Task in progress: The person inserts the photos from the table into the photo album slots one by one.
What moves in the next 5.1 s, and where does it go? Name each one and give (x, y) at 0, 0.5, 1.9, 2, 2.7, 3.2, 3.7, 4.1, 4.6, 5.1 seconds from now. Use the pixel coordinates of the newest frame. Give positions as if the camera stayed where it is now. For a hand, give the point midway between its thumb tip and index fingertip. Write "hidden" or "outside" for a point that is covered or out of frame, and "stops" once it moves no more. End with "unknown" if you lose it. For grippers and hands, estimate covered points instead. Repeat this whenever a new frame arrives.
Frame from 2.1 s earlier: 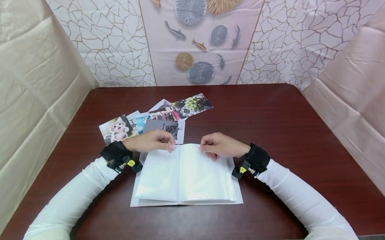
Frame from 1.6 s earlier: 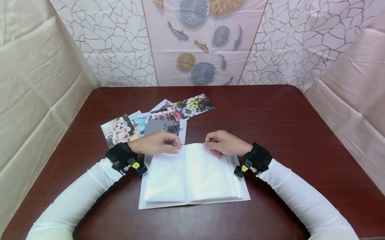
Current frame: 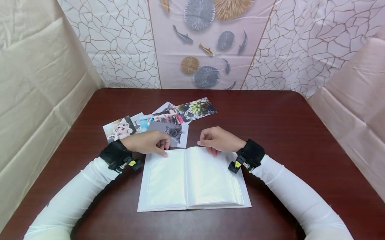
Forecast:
gray cat photo: (167, 133) (167, 133) (166, 134) (166, 134) (170, 129) (179, 114) (183, 115) (185, 119) stops
right hand: (205, 146) (188, 136) (172, 129) (173, 128) (178, 120) (191, 108) (198, 111) (200, 116) stops

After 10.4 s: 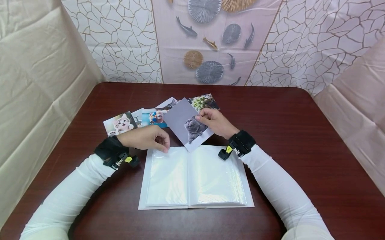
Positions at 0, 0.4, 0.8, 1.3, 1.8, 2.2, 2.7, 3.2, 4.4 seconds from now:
gray cat photo: (188, 124) (188, 123) (186, 114) (182, 115) (177, 118) (174, 119) (172, 120) (169, 123) (170, 126)
left hand: (172, 150) (168, 150) (165, 149) (163, 148) stops
right hand: (202, 120) (202, 119) (203, 118) (201, 120) (196, 121) (194, 121) (191, 122) (189, 125) (189, 131)

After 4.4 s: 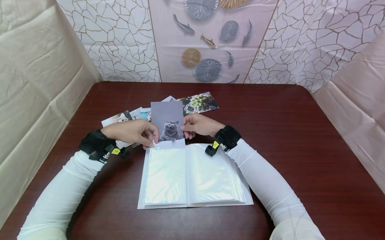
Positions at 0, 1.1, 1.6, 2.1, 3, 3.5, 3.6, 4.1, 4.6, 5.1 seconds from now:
gray cat photo: (168, 125) (171, 127) (171, 129) (171, 132) (171, 137) (170, 140) (170, 141) (171, 143) (171, 146) (170, 149)
left hand: (159, 145) (160, 145) (161, 145) (161, 145) (165, 141) (163, 142) (163, 142) (162, 143) (163, 142) (168, 135)
right hand: (187, 129) (186, 111) (185, 113) (186, 115) (185, 119) (185, 121) (185, 122) (185, 123) (185, 126) (185, 128)

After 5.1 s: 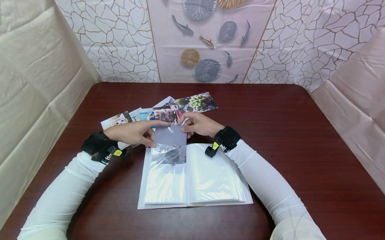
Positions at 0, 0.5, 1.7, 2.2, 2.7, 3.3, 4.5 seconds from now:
gray cat photo: (170, 149) (169, 151) (169, 157) (169, 161) (168, 163) (168, 166) (167, 173)
left hand: (168, 135) (167, 137) (166, 140) (165, 141) (164, 142) (163, 144) (163, 146)
right hand: (184, 128) (185, 129) (184, 134) (184, 137) (184, 139) (183, 141) (187, 141)

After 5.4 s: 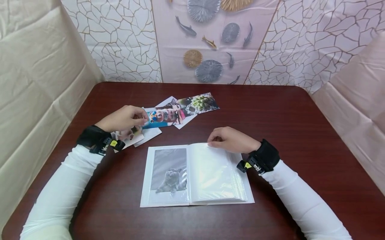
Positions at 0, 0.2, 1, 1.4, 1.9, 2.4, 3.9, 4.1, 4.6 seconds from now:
blue and pink cartoon photo: (159, 117) (159, 117) (160, 118) (160, 117) (161, 117) (160, 109) (166, 116) (173, 117) (178, 117)
left hand: (151, 122) (149, 120) (153, 113) (153, 115) (154, 114) (152, 109) (160, 103) (163, 105) (168, 107)
right hand: (213, 145) (213, 145) (214, 146) (213, 146) (213, 147) (215, 148) (216, 141) (217, 141) (220, 141)

